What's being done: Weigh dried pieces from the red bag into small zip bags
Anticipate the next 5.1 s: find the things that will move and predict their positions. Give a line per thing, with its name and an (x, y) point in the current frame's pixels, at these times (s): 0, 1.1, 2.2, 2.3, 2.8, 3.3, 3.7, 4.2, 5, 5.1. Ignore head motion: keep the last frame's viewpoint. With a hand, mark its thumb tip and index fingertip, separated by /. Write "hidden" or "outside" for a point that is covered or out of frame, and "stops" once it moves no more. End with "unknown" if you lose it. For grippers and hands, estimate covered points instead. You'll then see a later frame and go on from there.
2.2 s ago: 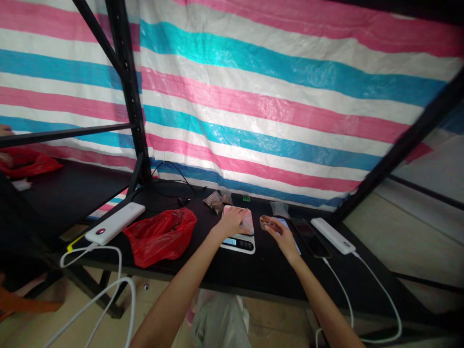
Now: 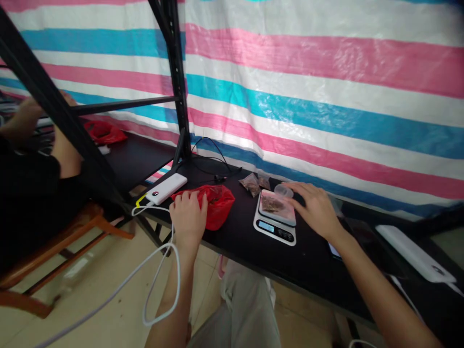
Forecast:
red plastic bag of dried pieces: (212, 205) (210, 210) (217, 204) (217, 204) (216, 204) (214, 203) (209, 206) (203, 210) stops
small clear scoop cup: (283, 191) hidden (224, 209) (224, 208) (222, 209) (223, 210) (259, 198) (309, 209) (298, 183) (296, 181)
small zip bag with dried pieces: (274, 204) (274, 204) (274, 204) (274, 204) (274, 204) (274, 204) (274, 204) (280, 205) (278, 195) (277, 195)
left hand: (210, 196)/(206, 193) (203, 222)/(183, 207) (207, 207)/(207, 202) (207, 207)/(207, 201) (205, 208)/(205, 201) (206, 207)/(204, 200) (208, 219)/(192, 204) (288, 217)/(290, 197) (286, 191)/(290, 186) (285, 190)/(290, 186)
right hand: (283, 198)/(280, 186) (232, 211)/(227, 205) (227, 215)/(226, 206) (227, 215)/(226, 206) (226, 213)/(226, 204) (225, 213)/(224, 205) (261, 201)/(261, 192) (308, 212)/(312, 204) (297, 189)/(293, 177) (297, 188)/(289, 177)

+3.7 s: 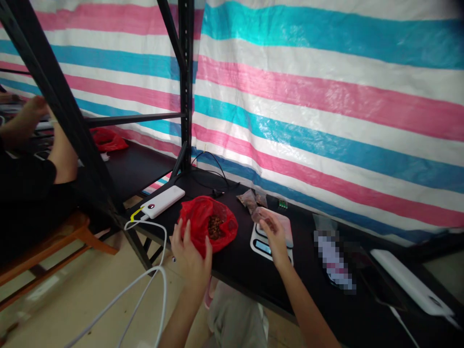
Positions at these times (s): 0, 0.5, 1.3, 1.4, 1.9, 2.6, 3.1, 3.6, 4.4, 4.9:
small clear scoop cup: (260, 217) (309, 231) (298, 204) (296, 203) (301, 202) (303, 227) (302, 229) (301, 229) (304, 228) (305, 227)
small zip bag with dried pieces: (276, 226) (280, 225) (278, 215) (277, 215) (277, 209) (273, 223) (273, 223) (273, 223) (270, 210) (269, 205)
left hand: (208, 237)/(192, 221) (288, 237)/(289, 217) (286, 211)/(290, 206) (285, 210)/(289, 206) (287, 214)/(288, 206) (268, 201)/(270, 202) (269, 205)/(272, 206) (270, 205)/(272, 206) (269, 198)/(272, 204) (268, 195)/(268, 197)
right hand: (261, 220)/(261, 211) (308, 233)/(311, 225) (297, 210)/(293, 197) (297, 209)/(290, 197) (301, 209)/(297, 198) (302, 229)/(305, 225) (299, 230)/(302, 225) (302, 230)/(306, 222) (277, 204)/(274, 205) (278, 200)/(279, 194)

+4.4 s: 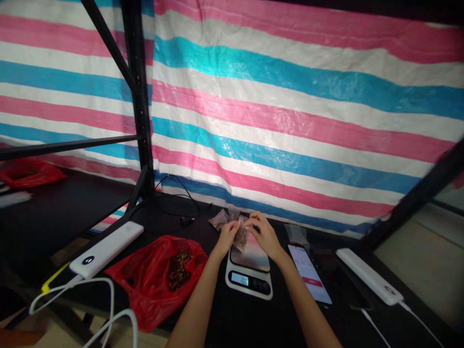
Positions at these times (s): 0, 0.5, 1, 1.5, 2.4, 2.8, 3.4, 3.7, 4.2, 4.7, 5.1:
left hand: (239, 220)/(243, 225) (237, 217)/(238, 218) (233, 217)/(236, 219) (233, 218)/(236, 220) (243, 222)/(244, 223) stops
right hand: (247, 226)/(244, 227) (248, 221)/(249, 213) (249, 223)/(248, 224) stops

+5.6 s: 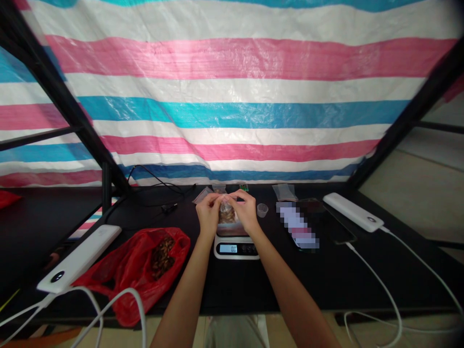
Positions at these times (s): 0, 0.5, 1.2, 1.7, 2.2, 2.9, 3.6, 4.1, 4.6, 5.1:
small zip bag with dried pieces: (227, 211) (227, 210) (224, 207) (223, 193) (202, 198) stops
empty clear zip bag: hidden hidden hidden hidden hidden (270, 178) (216, 189) (227, 201) (231, 202) (231, 202)
left hand: (222, 196)/(222, 197) (221, 195)/(223, 196) (214, 195)/(219, 195) (187, 197)/(192, 190) (195, 200)/(199, 196) (202, 197)/(207, 196) (228, 202)/(229, 201) (231, 204)/(228, 211) (230, 204)/(234, 206) (229, 202)/(233, 205)
right hand: (226, 197)/(227, 199) (228, 195)/(228, 195) (230, 195)/(230, 197) (237, 183)/(236, 186) (264, 181)/(259, 178) (277, 172)/(273, 174) (232, 196)/(223, 192) (228, 203)/(231, 202) (231, 199)/(233, 202) (232, 199)/(232, 198)

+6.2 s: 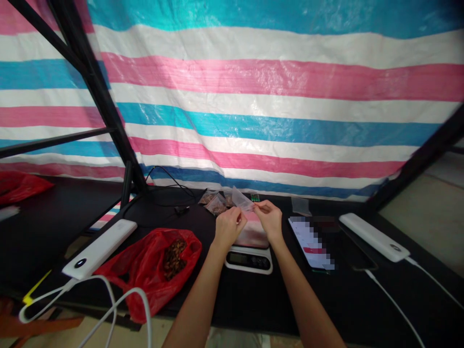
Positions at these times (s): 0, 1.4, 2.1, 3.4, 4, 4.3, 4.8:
red plastic bag of dried pieces: (155, 269) (155, 269) (155, 269) (155, 269) (155, 269) (151, 268) (169, 266)
empty clear zip bag: (242, 201) (245, 213) (241, 211) (243, 213) (252, 225) (247, 226) (247, 226)
left hand: (240, 214)/(240, 219) (254, 223)/(248, 203) (248, 216)/(243, 202) (251, 219)/(247, 205) (254, 222)/(250, 202) (184, 244)/(190, 233) (155, 250)/(151, 242)
right hand: (251, 207)/(253, 208) (248, 209)/(249, 203) (244, 211)/(244, 211) (245, 211)/(242, 212) (280, 231)/(272, 212) (272, 221)/(271, 210) (181, 265)/(174, 258)

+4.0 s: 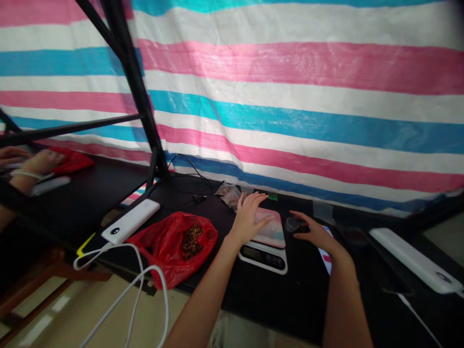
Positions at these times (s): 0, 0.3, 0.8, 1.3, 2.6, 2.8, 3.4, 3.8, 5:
red plastic bag of dried pieces: (177, 246) (166, 248) (180, 250) (187, 253) (193, 259) (192, 258) (193, 256) (186, 254) (171, 244)
small clear scoop cup: (292, 224) (291, 221) hidden hidden (202, 258) (198, 255) (199, 251) (190, 248) (297, 231)
left hand: (271, 220)/(268, 200) (203, 230)/(208, 221) (173, 231)/(170, 223) (172, 232)/(169, 224) (175, 235)/(177, 238) (179, 232)/(180, 234) (179, 228)/(183, 225) (169, 229)/(173, 229) (203, 222)/(202, 218)
right hand: (296, 233)/(288, 213) (288, 222)/(288, 210) (197, 248)/(192, 241) (213, 233)/(214, 231) (215, 257)/(204, 248) (210, 258)/(203, 246) (206, 255)/(199, 241) (199, 254)/(196, 238) (291, 235)/(294, 220)

